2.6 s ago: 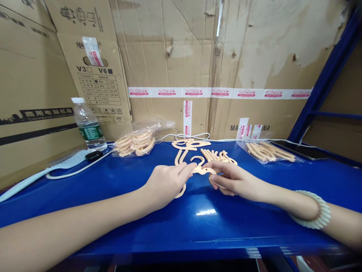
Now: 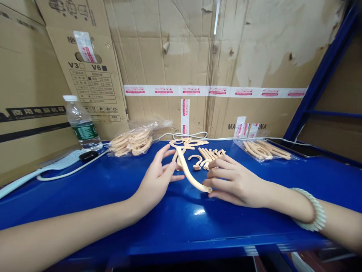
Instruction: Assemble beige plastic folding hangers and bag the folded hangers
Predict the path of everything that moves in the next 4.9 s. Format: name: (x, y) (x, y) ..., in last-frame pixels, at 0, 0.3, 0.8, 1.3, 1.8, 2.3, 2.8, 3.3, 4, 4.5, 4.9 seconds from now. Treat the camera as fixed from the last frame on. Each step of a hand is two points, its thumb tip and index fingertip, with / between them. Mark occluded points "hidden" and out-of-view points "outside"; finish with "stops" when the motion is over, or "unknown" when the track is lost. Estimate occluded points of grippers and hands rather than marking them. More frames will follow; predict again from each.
beige plastic hanger arm: (188, 174) (188, 184) (186, 193) (183, 193) (166, 161) (169, 159) (172, 160) (171, 159) (173, 153) stops
beige plastic hanger hook: hidden (207, 192) (205, 196) (208, 198) (214, 177) (212, 165) (207, 162) (194, 161) stops
pile of small beige hanger clips: (219, 154) (219, 154) (219, 154) (219, 154) (219, 154) (219, 154) hidden hidden (222, 160) (224, 159) (226, 159)
left hand: (176, 159)/(172, 143) (196, 194)/(203, 189) (194, 194)/(191, 203) (190, 195)/(191, 207) (182, 176)/(186, 187) (168, 162)/(174, 165) (175, 172)/(182, 163) (178, 172)/(184, 168) (181, 174)/(188, 169) (179, 171)/(186, 167) (179, 171)/(186, 167)
right hand: (209, 195)/(204, 188) (206, 199)/(205, 192) (203, 209)/(205, 201) (201, 213)/(203, 208) (205, 183)/(204, 184) (208, 165)/(206, 168) (203, 164)/(198, 161) (193, 165)/(189, 165) (217, 168)/(206, 156) (226, 166)/(217, 161) (227, 166)/(220, 161)

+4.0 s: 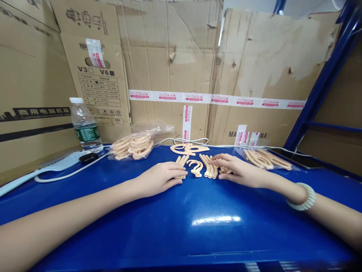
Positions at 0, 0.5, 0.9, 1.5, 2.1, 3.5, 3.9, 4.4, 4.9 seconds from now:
pile of small beige hanger clips: (225, 168) (227, 168) (229, 167) (232, 166) (227, 164) (224, 164) stops
beige folding hanger: (189, 149) (189, 149) (189, 149) (189, 149) (189, 149) (193, 148) (202, 144) (200, 171) (199, 175)
left hand: (182, 181)/(189, 176) (180, 178)/(187, 174) (180, 178)/(187, 174) (180, 177)/(188, 173) (180, 175)/(185, 172) (176, 173)/(185, 172) (176, 173)/(185, 173) (189, 180)/(197, 167) (184, 179)/(189, 173)
right hand: (219, 176)/(208, 163) (228, 175)/(219, 169) (228, 174)/(221, 169) (238, 180)/(223, 163) (231, 174)/(221, 163) (202, 151)/(198, 148) (205, 146)/(206, 144) (207, 165)/(204, 160) (207, 178)/(212, 181)

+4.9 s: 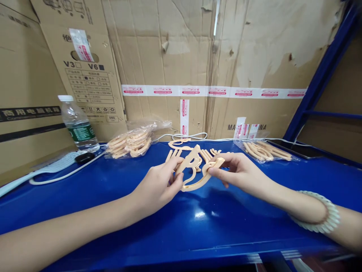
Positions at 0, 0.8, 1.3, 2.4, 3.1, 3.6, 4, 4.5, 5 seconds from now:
beige folding hanger: (197, 170) (181, 191) (176, 203) (176, 192) (181, 185) (186, 182) (184, 179) stops
small beige hanger clip: hidden (222, 158) (222, 173) (226, 146) hidden hidden hidden hidden hidden
beige plastic hanger arm: hidden hidden hidden hidden hidden (202, 166) (212, 162) (216, 146) (215, 159)
left hand: (182, 175)/(187, 168) (192, 173)/(193, 190) (196, 186)/(192, 198) (190, 170)/(193, 172) (183, 165)/(192, 158) (192, 172)/(195, 176) (189, 169)/(189, 176) (183, 165)/(187, 173) (185, 165)/(189, 172)
right hand: (205, 173)/(210, 176) (206, 175)/(215, 169) (204, 181)/(199, 185) (228, 156)/(221, 144) (205, 193)/(193, 187) (201, 193)/(198, 193) (203, 190)/(197, 190) (219, 158)/(217, 161) (220, 164)/(217, 166)

